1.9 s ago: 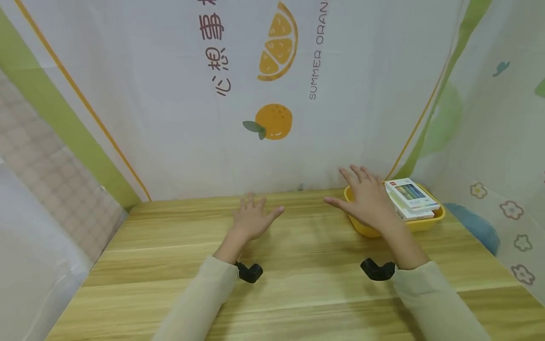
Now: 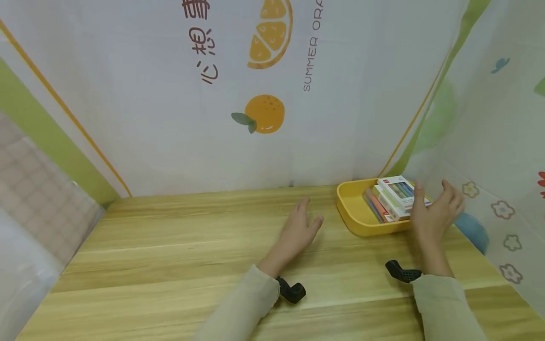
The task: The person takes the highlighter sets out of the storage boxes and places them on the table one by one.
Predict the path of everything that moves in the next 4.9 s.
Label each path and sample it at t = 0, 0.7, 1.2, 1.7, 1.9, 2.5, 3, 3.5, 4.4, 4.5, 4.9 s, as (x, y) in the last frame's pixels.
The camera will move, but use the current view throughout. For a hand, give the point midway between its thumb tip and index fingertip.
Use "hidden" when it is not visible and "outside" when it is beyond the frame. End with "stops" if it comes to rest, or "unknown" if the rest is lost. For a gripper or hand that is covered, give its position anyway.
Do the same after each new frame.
yellow plastic storage tray: (385, 206) (385, 206) (385, 206) (386, 205) (385, 205) (382, 205) (381, 206) (379, 206) (375, 207) (373, 208) (367, 210)
white box of multicolored highlighters: (403, 191) (403, 191) (403, 191) (403, 190) (400, 190) (399, 191) (399, 191) (396, 191) (389, 192) (388, 193) (383, 196)
left hand: (312, 207) (321, 213) (339, 210) (341, 200) (341, 201) (337, 201) (336, 202) (333, 202) (328, 204) (328, 204) (322, 205)
right hand: (430, 182) (427, 193) (425, 196) (429, 199) unknown

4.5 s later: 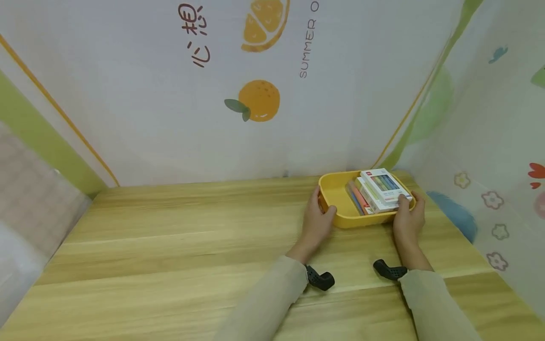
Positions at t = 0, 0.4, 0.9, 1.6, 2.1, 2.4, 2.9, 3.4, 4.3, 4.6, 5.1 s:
yellow plastic storage tray: (367, 199) (361, 201) (360, 200) (356, 201) (351, 202) (349, 202) (347, 202) (345, 204) (341, 204) stops
white box of multicolored highlighters: (385, 185) (378, 186) (379, 186) (374, 186) (369, 187) (368, 187) (365, 188) (364, 189) (360, 190) stops
left hand: (322, 195) (317, 197) (316, 196) (310, 197) (304, 198) (302, 198) (301, 199) (298, 200) (294, 201) stops
right hand: (409, 193) (403, 195) (401, 194) (395, 194) (389, 194) (386, 194) (385, 194) (383, 195) (379, 196) stops

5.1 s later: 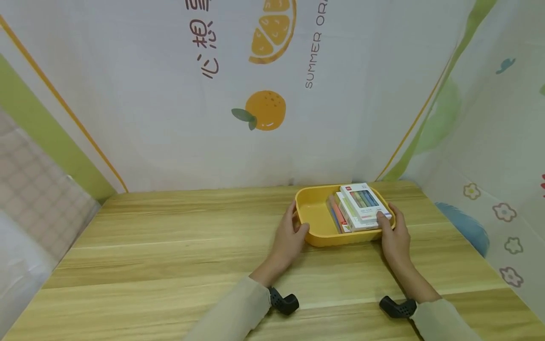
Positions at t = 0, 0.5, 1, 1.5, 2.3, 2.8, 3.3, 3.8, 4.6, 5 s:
yellow plastic storage tray: (344, 215) (344, 216) (341, 218) (339, 218) (335, 222) (330, 225) (325, 228) stops
white box of multicolored highlighters: (364, 200) (362, 201) (360, 203) (359, 204) (355, 207) (352, 210) (346, 213) stops
left hand: (297, 211) (295, 212) (293, 213) (291, 215) (285, 217) (280, 221) (274, 225) stops
right hand: (383, 207) (382, 208) (380, 210) (378, 211) (373, 214) (369, 218) (364, 221) (361, 222) stops

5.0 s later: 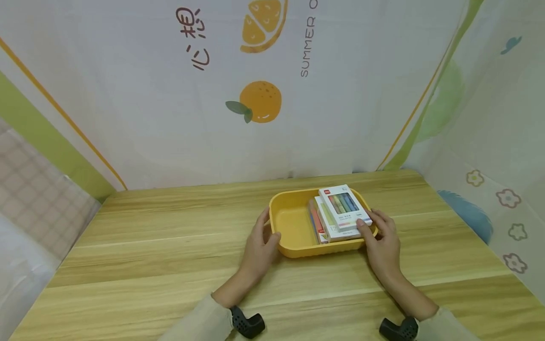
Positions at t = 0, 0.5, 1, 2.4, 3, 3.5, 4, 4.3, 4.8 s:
left hand: (270, 219) (270, 219) (270, 219) (269, 207) (297, 180) (319, 178) (323, 182) (331, 189) (333, 194)
right hand: (359, 217) (368, 204) (365, 198) (358, 197) stops

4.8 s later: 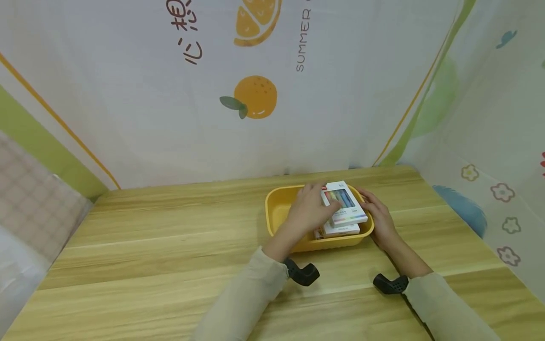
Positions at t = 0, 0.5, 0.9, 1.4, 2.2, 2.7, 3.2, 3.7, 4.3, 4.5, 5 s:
white box of multicolored highlighters: (342, 202) (342, 201) (342, 201) (342, 201) (337, 201) (335, 200) (334, 200) (332, 198) stops
left hand: (330, 191) (333, 197) (332, 197) (331, 197) (329, 197) (324, 193) (323, 191) (322, 190) (322, 188) (320, 184) (323, 190)

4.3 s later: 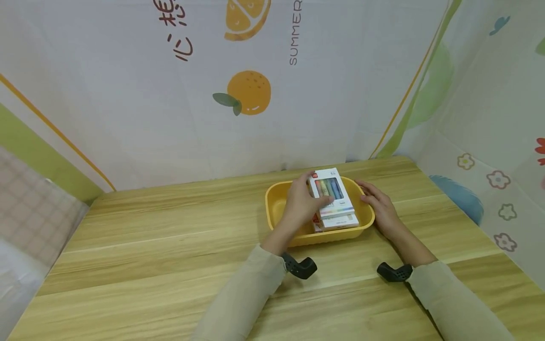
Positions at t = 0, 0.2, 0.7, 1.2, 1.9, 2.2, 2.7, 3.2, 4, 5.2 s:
white box of multicolored highlighters: (330, 191) (330, 190) (330, 190) (331, 190) (333, 192) (334, 193) (335, 193) (339, 193) (335, 192) (296, 188)
left hand: (319, 182) (316, 179) (320, 185) (321, 183) (319, 183) (320, 182) (321, 182) (326, 183) (322, 180) (284, 178)

